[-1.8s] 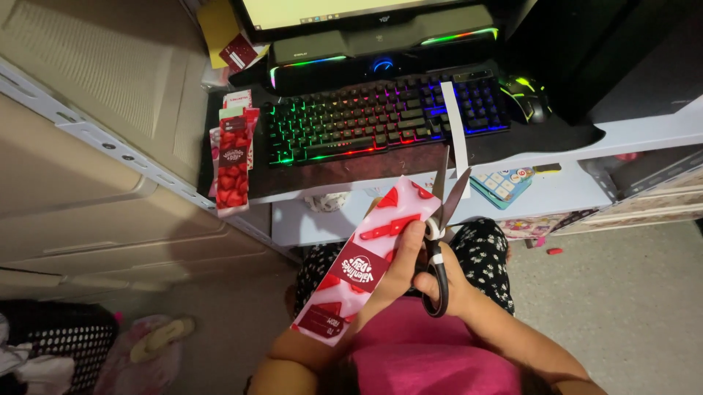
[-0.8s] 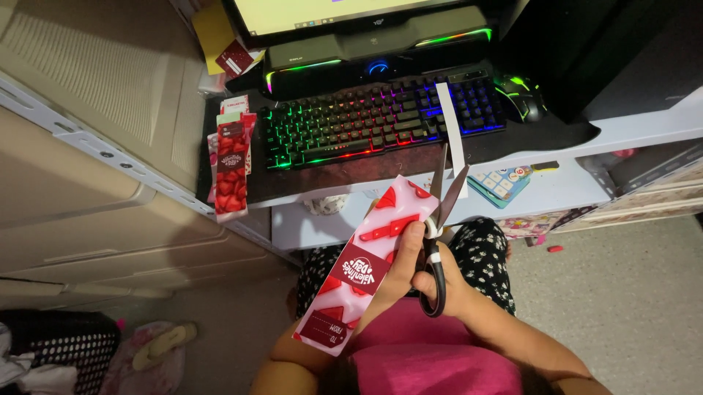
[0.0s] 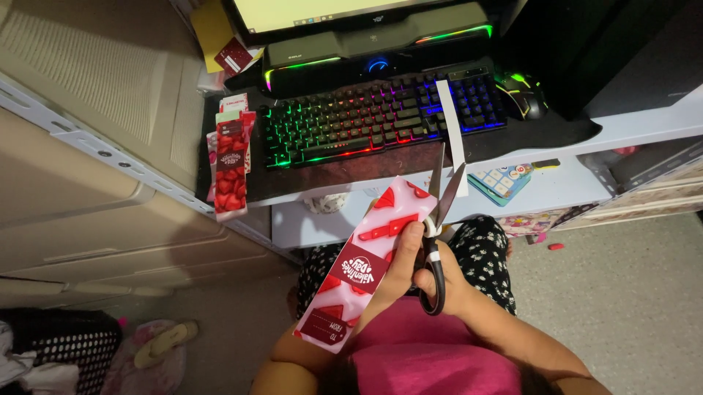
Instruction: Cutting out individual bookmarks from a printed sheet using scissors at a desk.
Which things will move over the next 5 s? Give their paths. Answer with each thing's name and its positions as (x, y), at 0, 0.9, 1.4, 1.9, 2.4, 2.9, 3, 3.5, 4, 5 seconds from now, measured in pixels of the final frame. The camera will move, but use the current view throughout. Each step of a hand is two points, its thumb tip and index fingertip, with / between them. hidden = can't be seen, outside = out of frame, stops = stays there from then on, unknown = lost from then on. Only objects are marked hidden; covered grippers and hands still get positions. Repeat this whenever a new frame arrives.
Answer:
pink Valentine's Day bookmark: (365, 262) (326, 217) (327, 212) (325, 202) (349, 156) (339, 163) (339, 164) (342, 168) stops
left hand: (433, 230)/(404, 201) (398, 208)/(388, 199) (396, 205)/(380, 188) (393, 205)/(381, 198) (396, 212)/(303, 148) (395, 215)/(371, 172) (392, 220)/(368, 177) (398, 220)/(373, 175) stops
right hand: (419, 274)/(392, 245) (414, 274)/(396, 259) (415, 267)/(391, 260) (422, 258)/(397, 261) (434, 260)/(406, 242) (428, 273)/(398, 250) stops

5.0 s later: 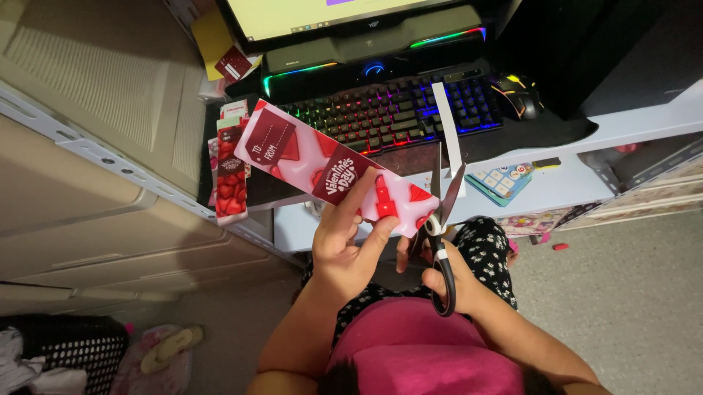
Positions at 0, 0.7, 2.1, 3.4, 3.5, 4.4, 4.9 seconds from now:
pink Valentine's Day bookmark: (338, 172) (338, 175) (341, 169) (342, 126) (344, 128) (353, 130) (360, 119)
left hand: (396, 221)/(369, 179) (394, 223)/(369, 183) (395, 216)/(374, 179) (382, 206)/(355, 170) (387, 209)/(357, 173) (385, 210)/(363, 183) (381, 206)/(362, 178)
right hand: (421, 271)/(401, 252) (421, 264)/(402, 255) (423, 261)/(398, 253) (421, 275)/(395, 260) (421, 274)/(395, 259) (422, 280)/(396, 262) (420, 277)/(396, 266)

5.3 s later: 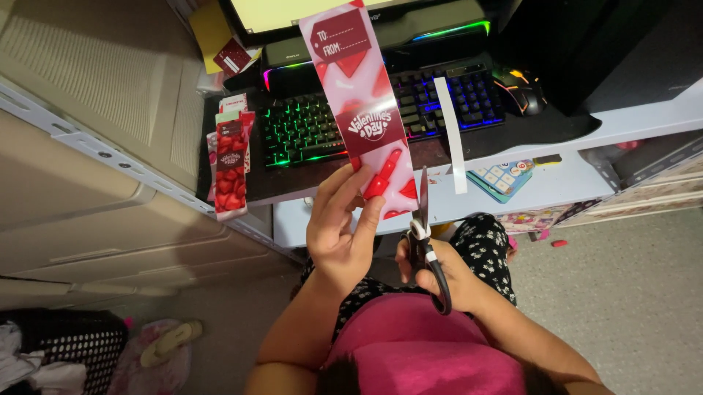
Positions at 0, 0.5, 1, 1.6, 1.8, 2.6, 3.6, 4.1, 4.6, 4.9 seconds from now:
pink Valentine's Day bookmark: (365, 112) (361, 115) (361, 117) (387, 151) (388, 155) (376, 132) (383, 137) (388, 142) (388, 142) (407, 140)
black-and-white handled scissors: (421, 235) (418, 235) (417, 236) (428, 244) (430, 246) (428, 246) (431, 247) (432, 246) (464, 224) (526, 203)
left hand: (378, 200)/(360, 173) (375, 201)/(358, 172) (374, 201)/(358, 173) (389, 217)/(379, 180) (395, 223)/(382, 184) (401, 213)/(372, 169) (401, 216)/(376, 174) (405, 217)/(379, 177) (406, 217)/(384, 176) (427, 224)/(410, 177)
right hand: (417, 275)/(396, 263) (413, 274)/(395, 265) (413, 272)/(397, 269) (421, 277)/(400, 272) (421, 274)/(401, 272) (423, 284)/(420, 291) (422, 285)/(424, 290) (423, 281)/(425, 291) (433, 257)/(421, 256) (435, 222)/(452, 212)

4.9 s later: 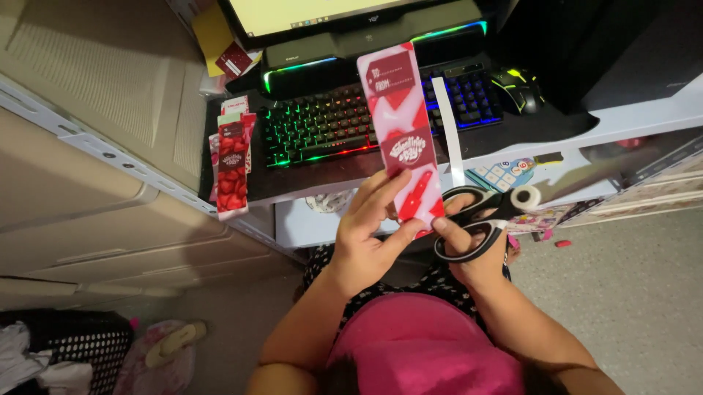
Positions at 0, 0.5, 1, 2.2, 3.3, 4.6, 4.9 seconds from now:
pink Valentine's Day bookmark: (403, 138) (409, 142) (408, 143) (377, 147) (389, 159) (388, 163) (395, 168)
black-and-white handled scissors: (522, 200) (533, 209) (531, 212) (426, 253) (430, 253) stops
left hand: (422, 220)/(405, 174) (393, 207)/(378, 167) (394, 210)/(378, 162) (394, 202)/(376, 169) (401, 210)/(385, 180) (403, 212)/(389, 180) (407, 217)/(396, 184)
right hand: (433, 219)/(449, 209) (436, 218)/(457, 211) (434, 220)/(456, 214) (417, 284)/(409, 278) (419, 282)/(414, 277) (415, 285)/(412, 284) (417, 281)/(415, 285)

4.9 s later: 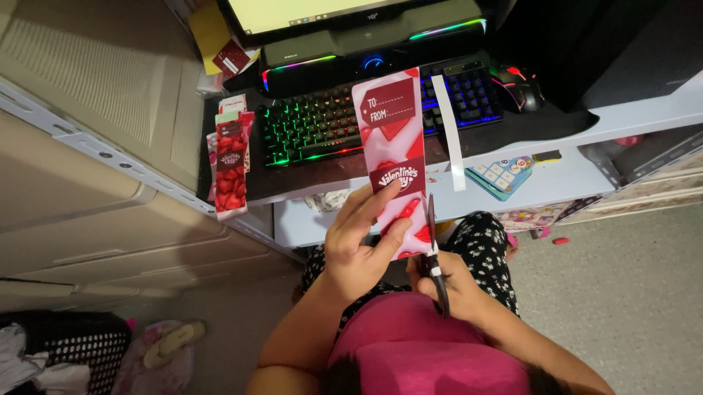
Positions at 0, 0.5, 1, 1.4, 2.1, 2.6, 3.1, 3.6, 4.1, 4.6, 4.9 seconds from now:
pink Valentine's Day bookmark: (395, 168) (398, 170) (402, 179) (398, 180) (402, 196) (401, 199) (406, 203) stops
left hand: (408, 218)/(396, 184) (409, 220)/(398, 187) (410, 224)/(400, 194) (408, 225)/(398, 198) (409, 225)/(403, 194) (411, 229)/(405, 197) stops
right hand: (418, 282)/(416, 285) (412, 275)/(417, 283) (410, 271)/(412, 275) (405, 268)/(409, 275) (407, 273)/(410, 274) stops

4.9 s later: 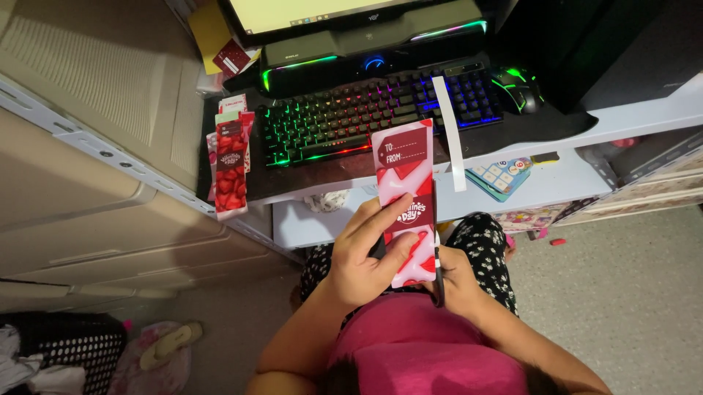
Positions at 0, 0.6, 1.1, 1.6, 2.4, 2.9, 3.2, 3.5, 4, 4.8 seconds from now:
pink Valentine's Day bookmark: (406, 204) (407, 202) (405, 200) (389, 185) (402, 188) (395, 187) (378, 178) (384, 178) (401, 194) (401, 200)
black-and-white handled scissors: (437, 250) (436, 250) (436, 249) (436, 255) (493, 200) (545, 181) (458, 206) (438, 235) (442, 245) (442, 250)
left hand: (416, 231)/(411, 194) (414, 230)/(410, 195) (414, 230)/(408, 195) (405, 225)/(386, 186) (420, 225)/(405, 186) (410, 223)/(395, 185) (398, 219)/(373, 180) (407, 221)/(379, 178) (418, 231)/(399, 190) (417, 220)/(404, 185)
right hand: (411, 272)/(416, 275) (409, 270)/(414, 274) (409, 270)/(416, 276) (410, 284)/(410, 286) (426, 229)/(434, 221) (445, 189)/(468, 186) (420, 234)/(427, 227) (419, 269)/(421, 265) (417, 271)/(422, 268) (415, 275)/(419, 269)

